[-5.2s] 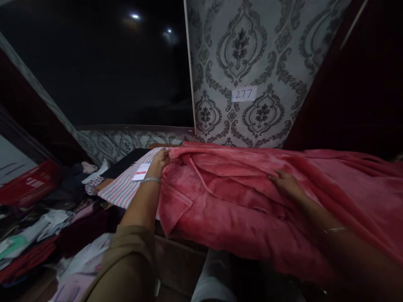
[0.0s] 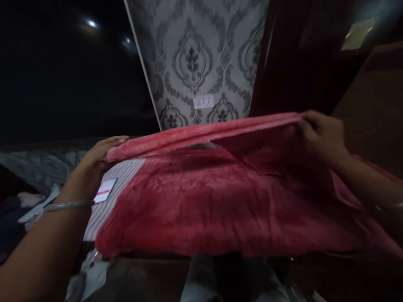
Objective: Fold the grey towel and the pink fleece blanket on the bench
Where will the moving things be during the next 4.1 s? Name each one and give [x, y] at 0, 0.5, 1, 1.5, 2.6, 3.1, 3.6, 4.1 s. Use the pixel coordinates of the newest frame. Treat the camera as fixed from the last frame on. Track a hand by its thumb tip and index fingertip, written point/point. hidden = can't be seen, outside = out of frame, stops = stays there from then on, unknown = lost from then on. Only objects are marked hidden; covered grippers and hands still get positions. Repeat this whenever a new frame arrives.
pink fleece blanket: [252, 189] [246, 198] [240, 197] [234, 198] [213, 191] [195, 193] [195, 193] [211, 193]
left hand: [127, 141]/[128, 139] [136, 206]/[132, 203] [131, 211]/[126, 209] [126, 214]/[122, 217] [144, 228]/[147, 224] [146, 232]/[150, 226] [147, 221]/[149, 216] [145, 213]/[145, 202]
right hand: [293, 121]/[288, 125] [263, 223]/[256, 220] [264, 232]/[258, 231] [262, 236]/[255, 234] [173, 167]/[174, 168] [173, 163]/[175, 164] [164, 163]/[166, 164] [190, 163]/[195, 166]

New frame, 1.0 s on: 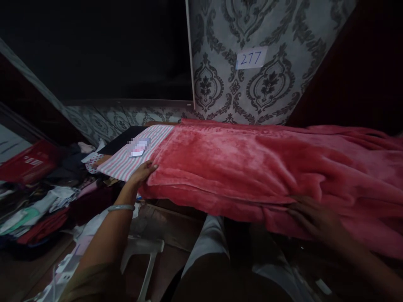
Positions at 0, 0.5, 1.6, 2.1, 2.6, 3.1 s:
pink fleece blanket: [277, 172] [270, 172] [241, 163] [220, 162] [221, 162] [238, 165]
left hand: [162, 166]/[157, 163] [157, 167]/[154, 169] [172, 181]/[175, 179] [173, 185]/[177, 181] [175, 177]/[176, 173] [172, 170]/[172, 161]
right hand: [296, 211]/[287, 208] [292, 213]/[283, 210] [199, 134]/[200, 136] [199, 131]/[200, 132] [190, 129]/[191, 131] [217, 134]/[222, 137]

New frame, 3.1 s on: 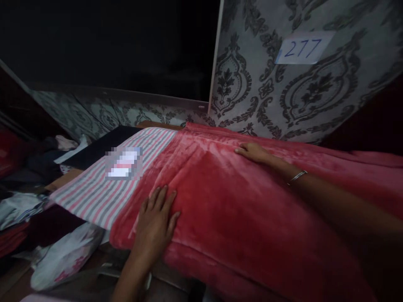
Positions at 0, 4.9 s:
pink fleece blanket: [277, 210] [357, 241]
left hand: [173, 210]/[174, 192] [137, 189]/[130, 194]
right hand: [235, 149]/[239, 153] [301, 287]/[271, 259]

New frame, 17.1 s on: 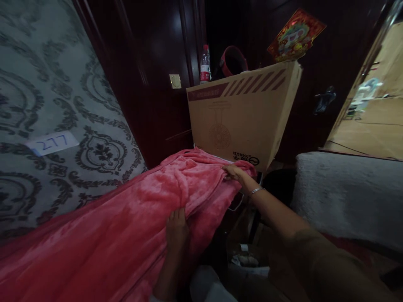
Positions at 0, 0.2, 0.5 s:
pink fleece blanket: [126, 222] [115, 231] [102, 251]
left hand: [178, 219]/[184, 210] [176, 224]/[184, 209] [178, 237]/[189, 221]

